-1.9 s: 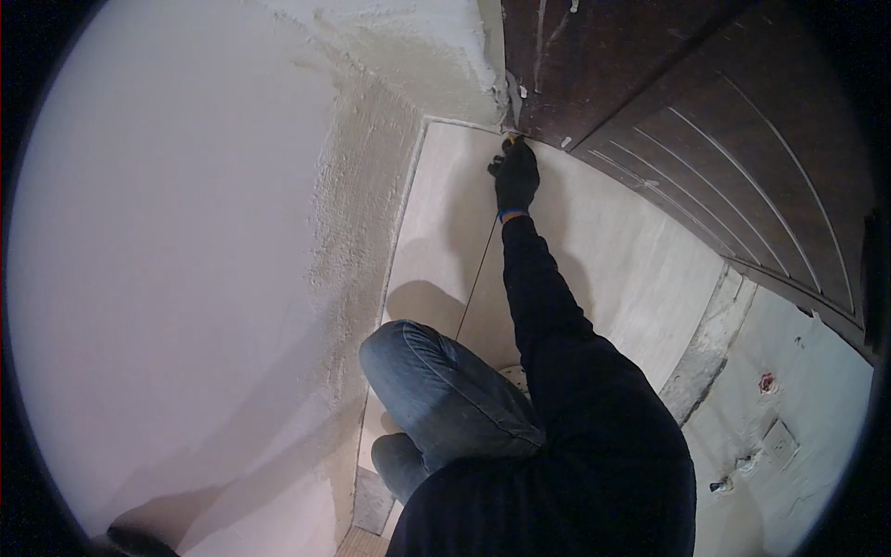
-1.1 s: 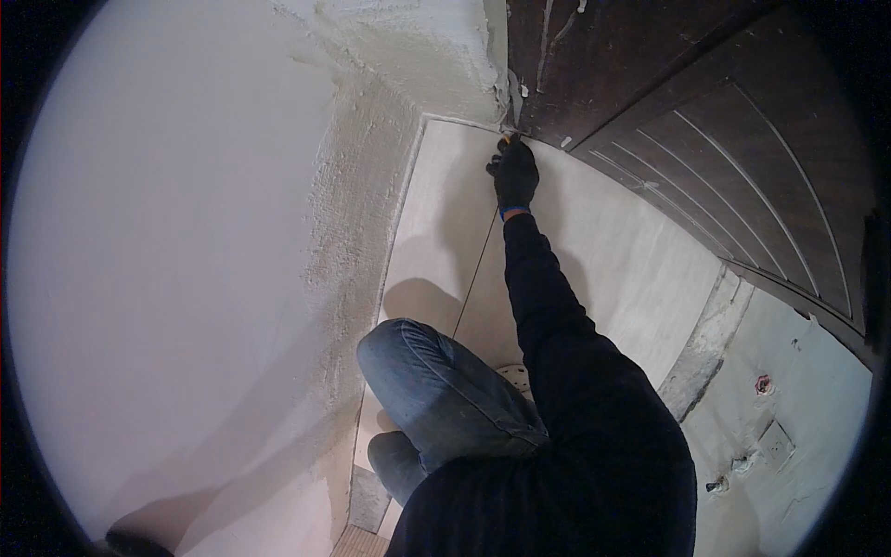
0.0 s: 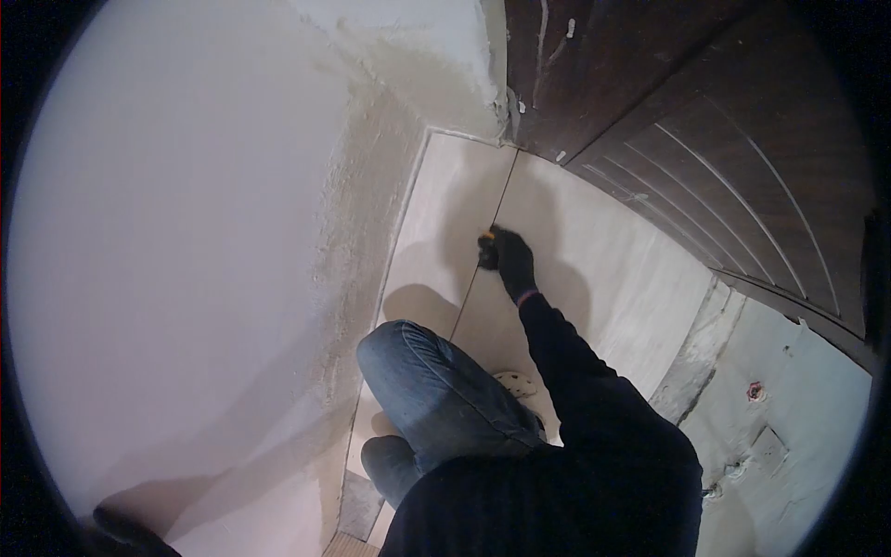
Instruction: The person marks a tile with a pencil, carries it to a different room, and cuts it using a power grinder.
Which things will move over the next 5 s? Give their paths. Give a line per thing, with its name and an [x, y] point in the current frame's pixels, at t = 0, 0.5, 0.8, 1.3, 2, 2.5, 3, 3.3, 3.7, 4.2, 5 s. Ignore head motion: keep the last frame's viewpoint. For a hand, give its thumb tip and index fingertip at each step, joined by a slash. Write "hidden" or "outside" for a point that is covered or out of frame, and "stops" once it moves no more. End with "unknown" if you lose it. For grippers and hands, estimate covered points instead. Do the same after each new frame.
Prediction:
yellow pencil: [489, 235] [491, 257] [491, 260] [497, 243] [508, 149] [510, 151] [488, 284] [485, 311] [454, 395] [395, 533] outside
right hand: [502, 229]/[491, 230] [506, 248]/[496, 249] [506, 249]/[494, 251] [508, 238]/[497, 241] [502, 159]/[504, 152] [503, 159]/[504, 152] [500, 278]/[489, 279] [497, 305]/[489, 303] unknown

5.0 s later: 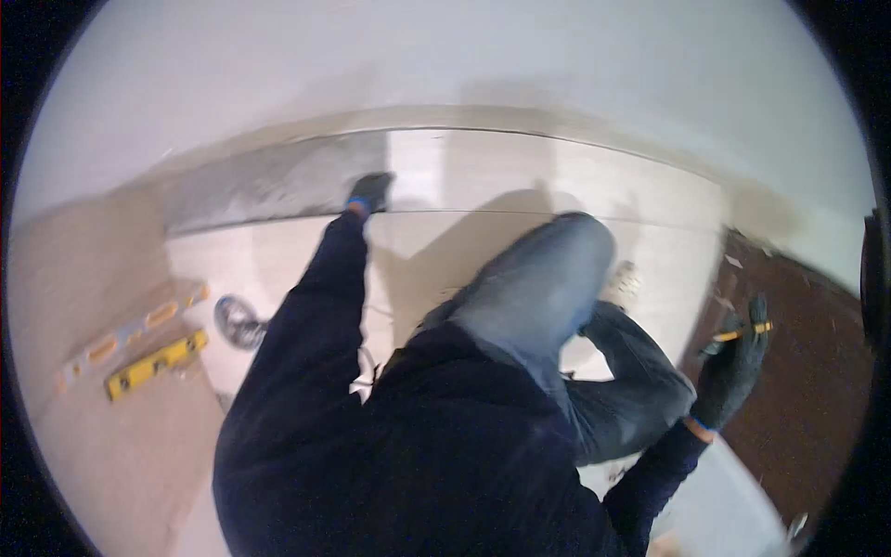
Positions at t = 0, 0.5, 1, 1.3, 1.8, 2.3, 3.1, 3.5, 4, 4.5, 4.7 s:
yellow pencil: [743, 331] hidden hidden hidden hidden [634, 215] [544, 192] [590, 153] [586, 148] [583, 148] [578, 148]
left hand: [391, 196]/[390, 176] [402, 175]/[389, 179] [393, 168]/[390, 182] [396, 173]/[391, 182] [400, 169]/[391, 174] [405, 176]/[394, 180] [381, 181]/[376, 178] [386, 186]/[384, 177] [395, 170]/[394, 178] stops

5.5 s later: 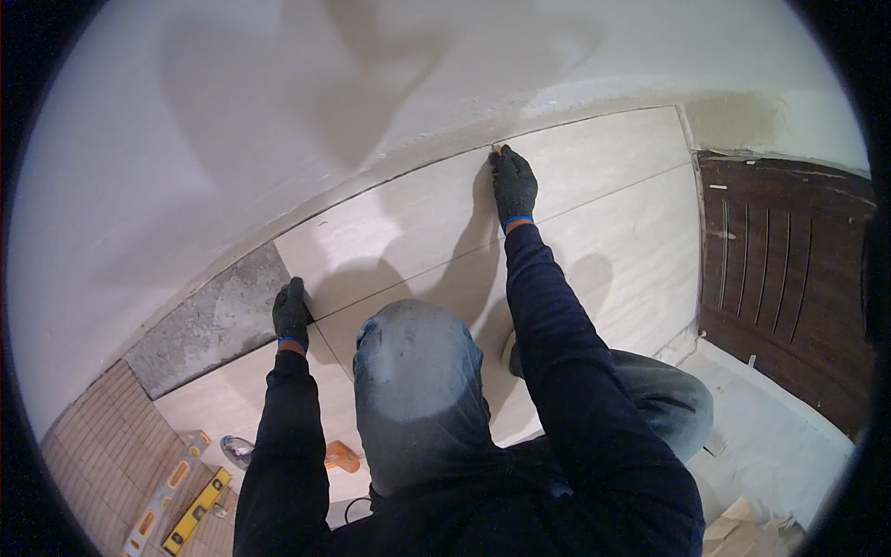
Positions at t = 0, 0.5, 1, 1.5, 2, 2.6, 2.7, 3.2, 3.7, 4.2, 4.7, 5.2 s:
yellow pencil: [498, 152] [479, 157] [496, 157] [527, 227] [828, 282] hidden hidden hidden hidden hidden hidden hidden
long beige tile: [457, 206] [457, 206] [457, 206] [457, 206] [457, 206] [457, 206] [457, 206] [457, 206] [457, 206] [457, 206] [457, 206] [496, 202]
right hand: [501, 155]/[502, 147] [484, 159]/[484, 153] [494, 158]/[495, 156] [526, 227]/[522, 216] [859, 287]/[858, 232] unknown

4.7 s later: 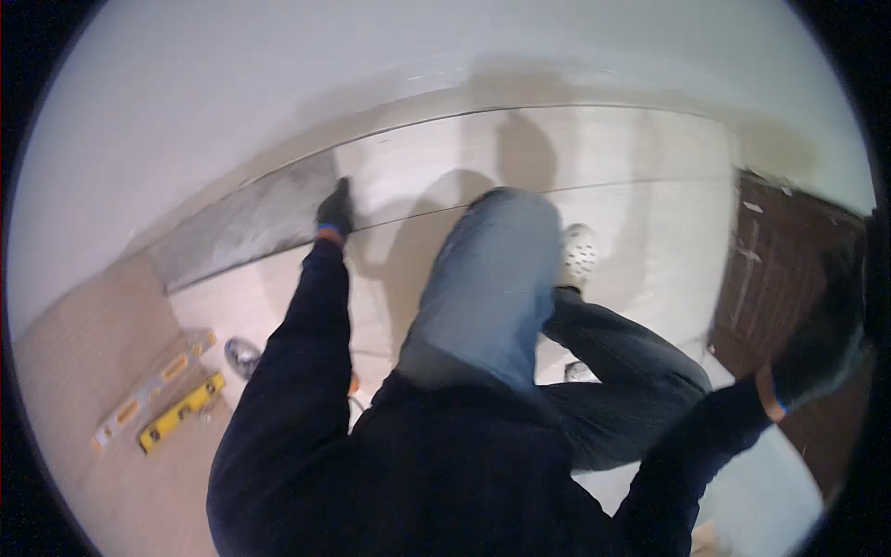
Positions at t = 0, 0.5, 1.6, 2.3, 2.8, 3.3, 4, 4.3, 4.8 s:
long beige tile: [529, 150] [541, 147] [580, 149] [796, 282] hidden hidden hidden hidden hidden
left hand: [353, 192]/[347, 191] [345, 177]/[350, 194] [340, 177]/[351, 192] [134, 341]/[152, 343] [137, 452]/[295, 412] unknown

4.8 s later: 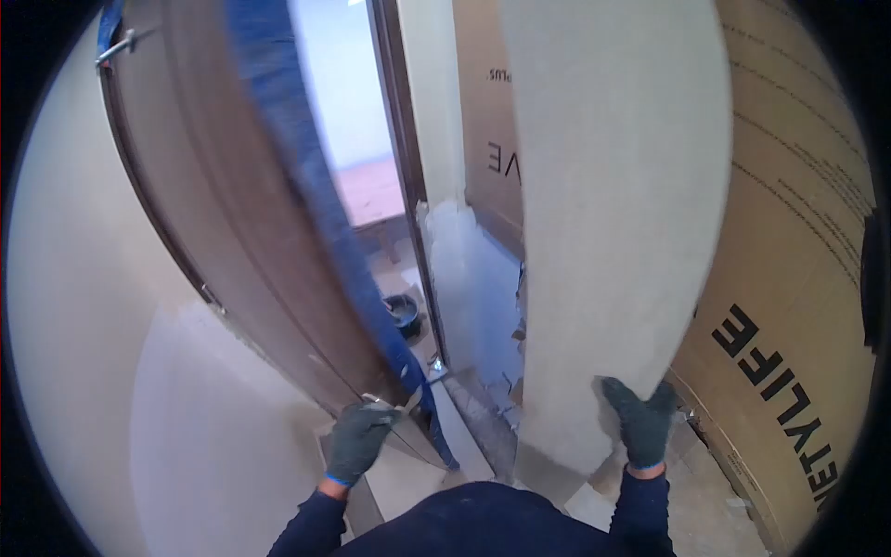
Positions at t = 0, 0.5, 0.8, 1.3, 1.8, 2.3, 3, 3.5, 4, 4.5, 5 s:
long beige tile: [613, 251] [449, 318] [437, 345] [397, 300] [376, 250] [378, 203] [393, 176] [434, 180] [475, 166] [522, 156] [561, 153]
dark brown wooden door: [258, 223] [163, 394] [202, 460] [220, 537] [220, 537] hidden hidden hidden hidden hidden hidden
left hand: [384, 428]/[389, 418] [282, 536]/[268, 525] outside [376, 485]/[377, 488] [312, 331]/[313, 332] [303, 280]/[304, 280] [319, 219]/[321, 219] [357, 214]/[356, 217] [413, 188]/[415, 189] [468, 172]/[466, 176] [512, 155]/[510, 158]
right hand: [606, 388]/[619, 372] [499, 400]/[505, 399] [480, 402]/[488, 402] [427, 338]/[437, 338] [391, 280]/[403, 285] [375, 225]/[384, 229] [367, 197]/[374, 201] [398, 199]/[404, 204] [441, 180]/[445, 186] [490, 164]/[493, 170] [530, 158]/[533, 164]

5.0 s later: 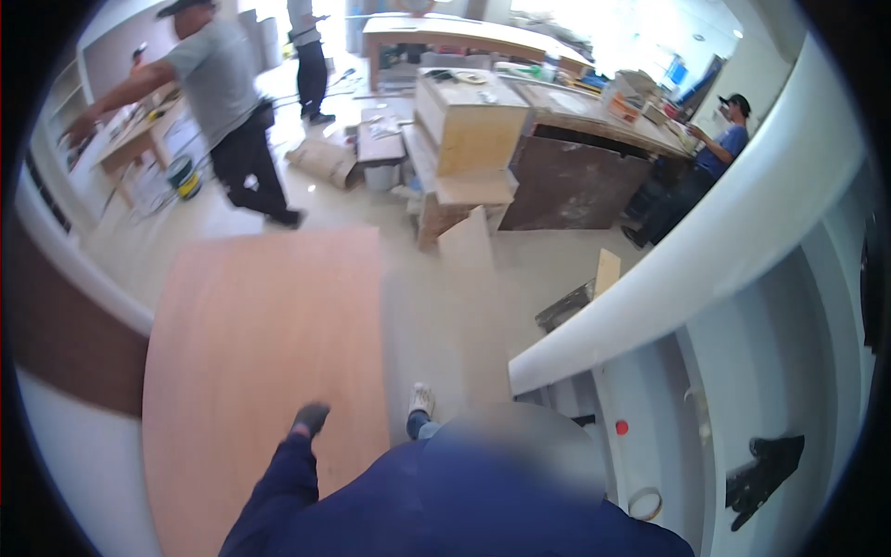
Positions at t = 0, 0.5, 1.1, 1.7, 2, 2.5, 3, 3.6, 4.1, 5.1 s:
long beige tile: [482, 334] [462, 236] [467, 138] [423, 105] [384, 98] [318, 92] [289, 89] [269, 65] [274, 67] [286, 51]
left hand: [328, 410]/[328, 416] [324, 368]/[321, 367] [341, 199]/[339, 207] [321, 183]/[321, 192] [301, 179]/[300, 184] [253, 131]/[254, 135] [226, 137]/[226, 140] [220, 122]/[219, 124] [249, 58]/[250, 61] [259, 65]/[257, 68]
right hand: [502, 451]/[508, 447] [480, 328]/[486, 332] [442, 189]/[450, 195] [399, 138]/[405, 143] [373, 121]/[379, 126] [326, 104]/[332, 107] [304, 98]/[309, 100] [272, 70]/[276, 72] [275, 71]/[279, 73] [279, 52]/[282, 54]

